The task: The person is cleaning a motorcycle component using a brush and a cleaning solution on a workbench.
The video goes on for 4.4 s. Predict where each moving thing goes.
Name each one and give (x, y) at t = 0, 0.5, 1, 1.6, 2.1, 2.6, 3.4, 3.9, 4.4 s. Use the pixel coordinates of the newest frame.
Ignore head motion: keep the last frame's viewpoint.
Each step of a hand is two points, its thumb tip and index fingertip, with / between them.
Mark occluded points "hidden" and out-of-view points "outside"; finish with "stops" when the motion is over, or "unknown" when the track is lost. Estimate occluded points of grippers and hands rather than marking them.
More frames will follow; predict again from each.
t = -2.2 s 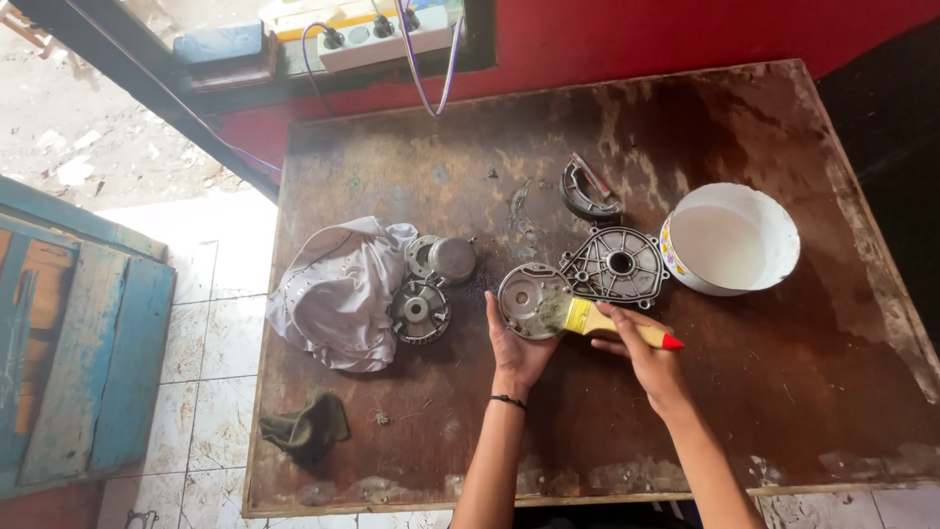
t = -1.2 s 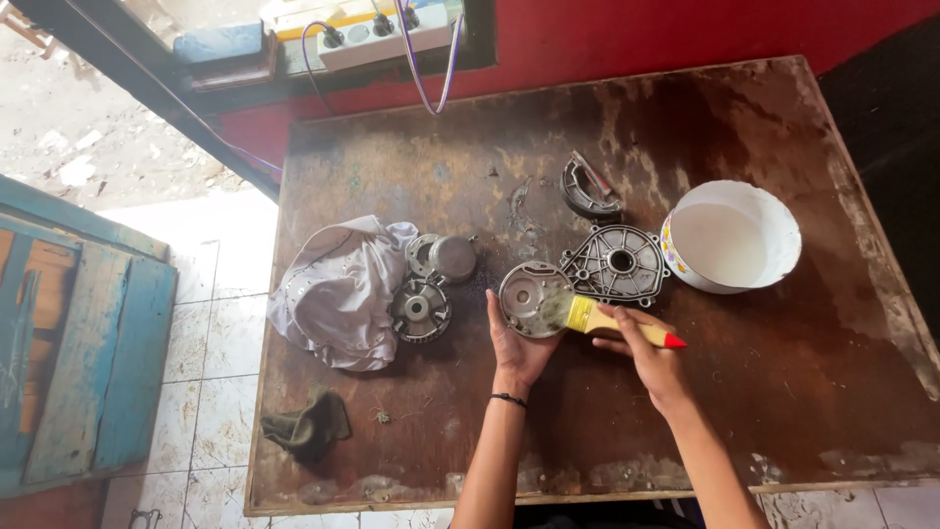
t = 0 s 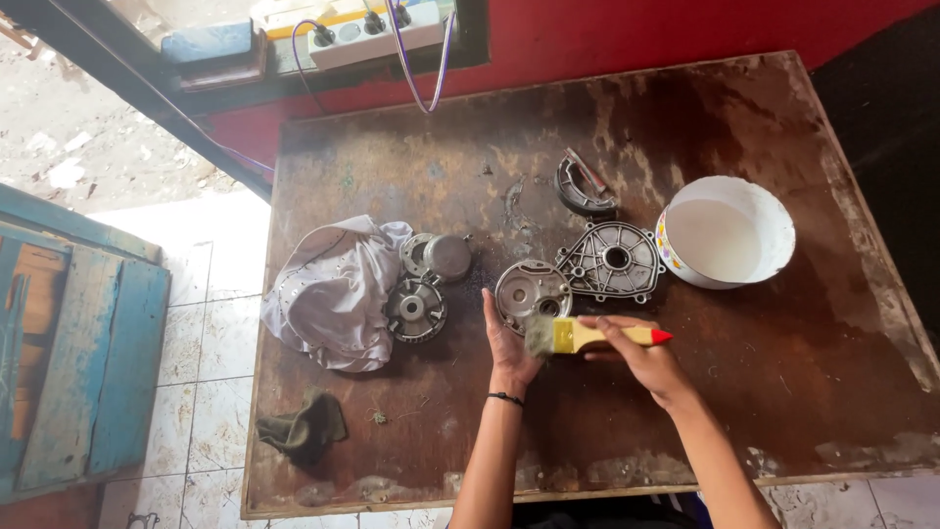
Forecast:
yellow paintbrush with red tip: (596, 335) (613, 321) (597, 337) (597, 336) (605, 319) (607, 324) (593, 331) (605, 317) (581, 326)
right hand: (602, 324)/(584, 321) (626, 313)/(607, 305) (603, 328)/(587, 324) (602, 326)/(585, 321) (619, 309)/(600, 302) (619, 315)/(599, 309) (600, 323)/(582, 316) (618, 305)/(600, 299) (590, 317)/(571, 311)

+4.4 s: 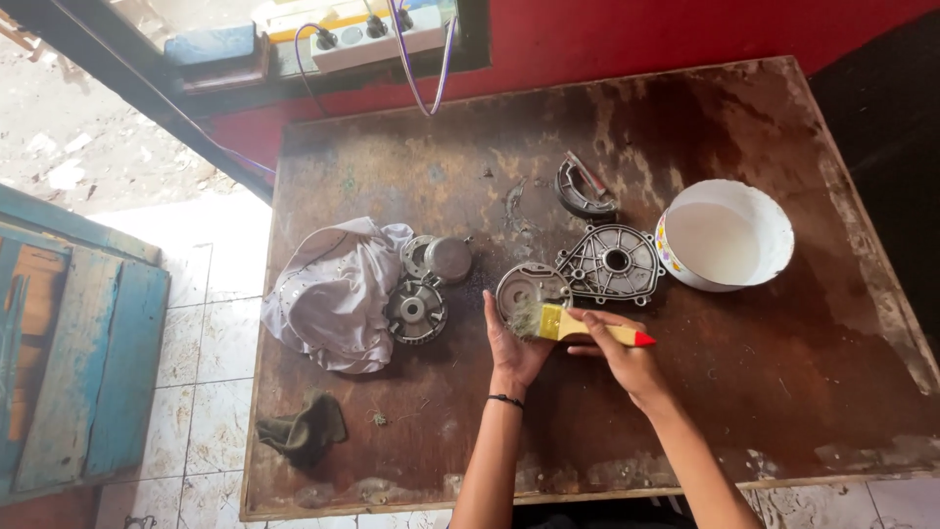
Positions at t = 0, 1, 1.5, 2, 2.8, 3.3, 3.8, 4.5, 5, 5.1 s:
yellow paintbrush with red tip: (583, 328) (584, 327) (589, 316) (600, 316) (598, 342) (605, 328) (602, 334) (594, 340) (605, 327) (612, 324)
right hand: (592, 318)/(573, 313) (589, 318)/(572, 311) (599, 309)/(583, 297) (612, 306)/(594, 298) (603, 334)/(587, 325) (615, 318)/(596, 311) (608, 324)/(592, 314) (599, 331)/(581, 325) (618, 316)/(599, 309) (622, 313)/(603, 307)

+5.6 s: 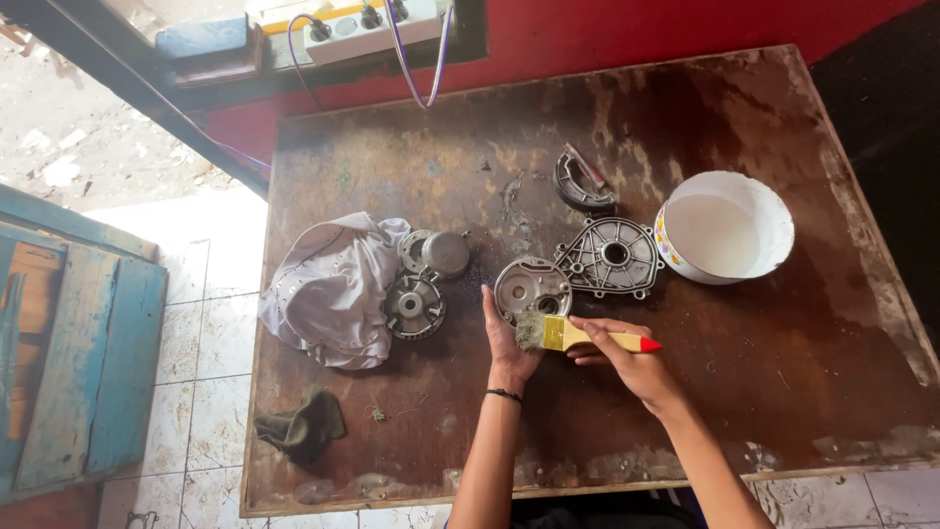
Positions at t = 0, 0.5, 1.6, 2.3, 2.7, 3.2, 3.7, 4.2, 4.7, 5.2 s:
yellow paintbrush with red tip: (585, 336) (609, 316) (602, 325) (585, 336) (588, 338) (609, 317) (587, 330) (615, 314) (591, 335) (622, 313)
right hand: (591, 328)/(573, 322) (620, 305)/(603, 299) (612, 316)/(593, 308) (597, 322)/(579, 317) (597, 327)/(577, 323) (618, 307)/(601, 300) (595, 322)/(577, 314) (633, 301)/(614, 296) (602, 323)/(583, 321) (641, 302)/(620, 296)

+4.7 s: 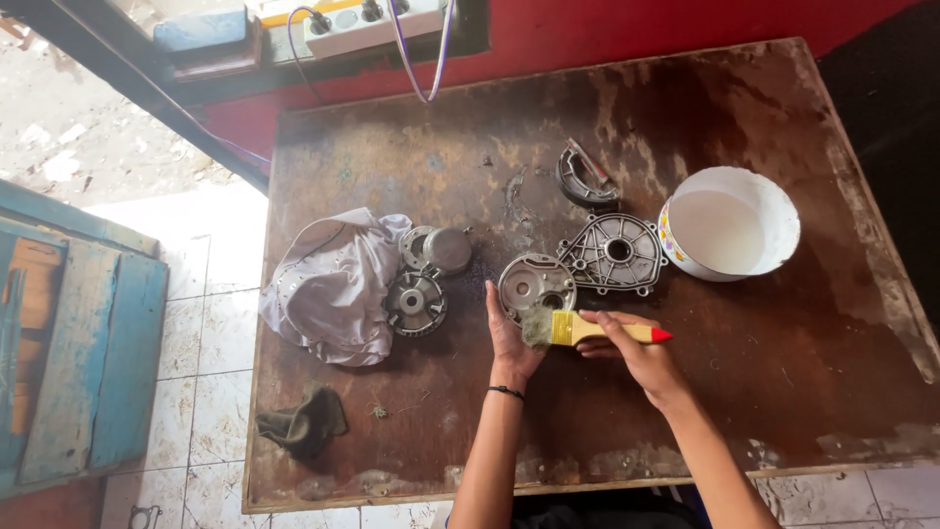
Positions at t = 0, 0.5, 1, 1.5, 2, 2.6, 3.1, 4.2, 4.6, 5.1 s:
yellow paintbrush with red tip: (593, 331) (624, 308) (597, 330) (628, 310) (603, 321) (627, 309) (596, 333) (594, 338) (595, 333) (618, 319)
right hand: (605, 319)/(585, 316) (644, 297)/(622, 291) (610, 319)/(589, 316) (648, 298)/(626, 291) (618, 308)/(598, 305) (650, 298)/(627, 292) (609, 319)/(590, 315) (606, 325)/(585, 321) (608, 319)/(589, 315) (636, 308)/(616, 300)

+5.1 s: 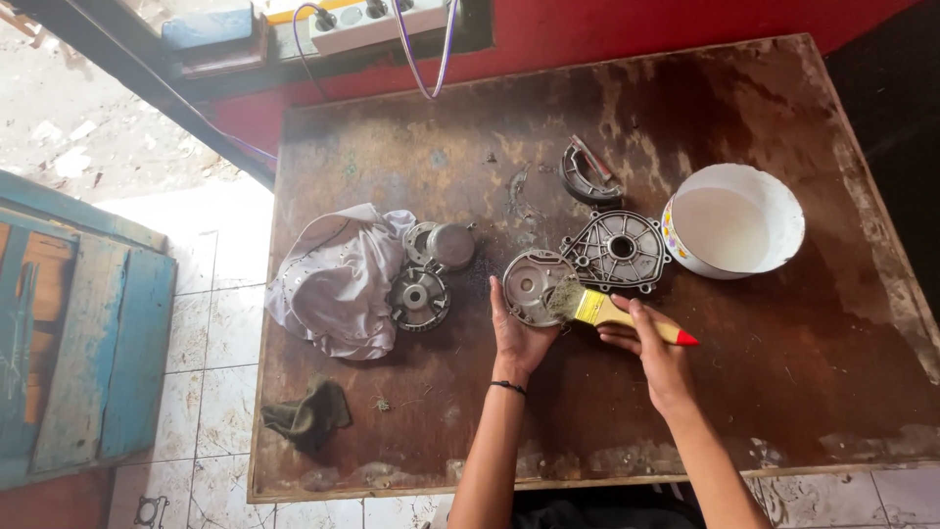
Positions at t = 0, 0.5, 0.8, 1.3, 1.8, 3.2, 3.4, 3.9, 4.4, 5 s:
yellow paintbrush with red tip: (620, 317) (591, 342) (600, 335) (620, 321) (603, 338) (598, 343) (623, 325) (602, 335) (617, 317) (615, 318)
right hand: (637, 306)/(618, 298) (603, 328)/(584, 325) (613, 324)/(595, 319) (636, 309)/(616, 304) (616, 325)/(596, 320) (610, 330)/(591, 328) (640, 311)/(619, 308) (616, 320)/(597, 318) (632, 305)/(611, 301) (630, 303)/(610, 300)

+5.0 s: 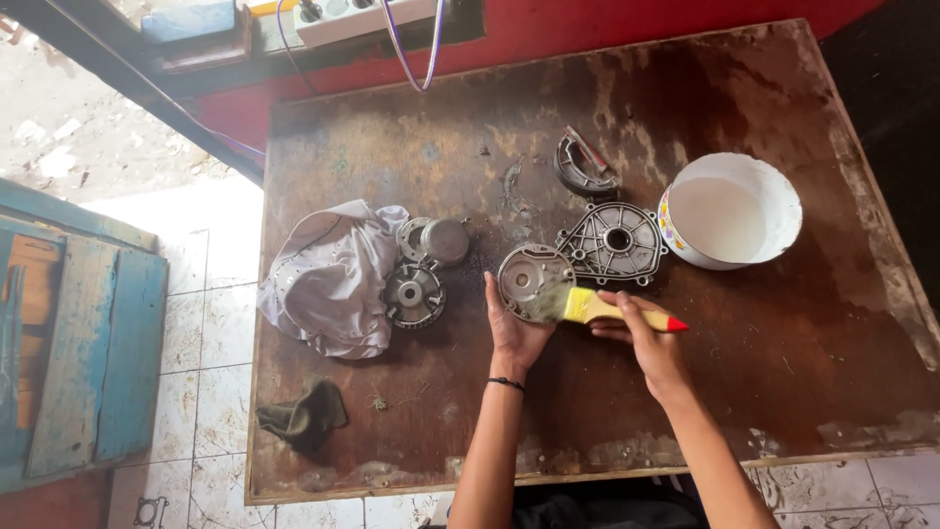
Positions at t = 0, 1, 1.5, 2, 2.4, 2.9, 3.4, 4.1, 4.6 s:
yellow paintbrush with red tip: (609, 312) (602, 321) (616, 316) (590, 331) (592, 330) (618, 314) (593, 332) (594, 332) (608, 317)
right hand: (625, 297)/(605, 293) (615, 308)/(597, 305) (633, 302)/(614, 298) (600, 318)/(579, 316) (603, 317)/(585, 313) (636, 300)/(616, 294) (603, 319)/(583, 317) (604, 319)/(584, 318) (621, 303)/(601, 302)

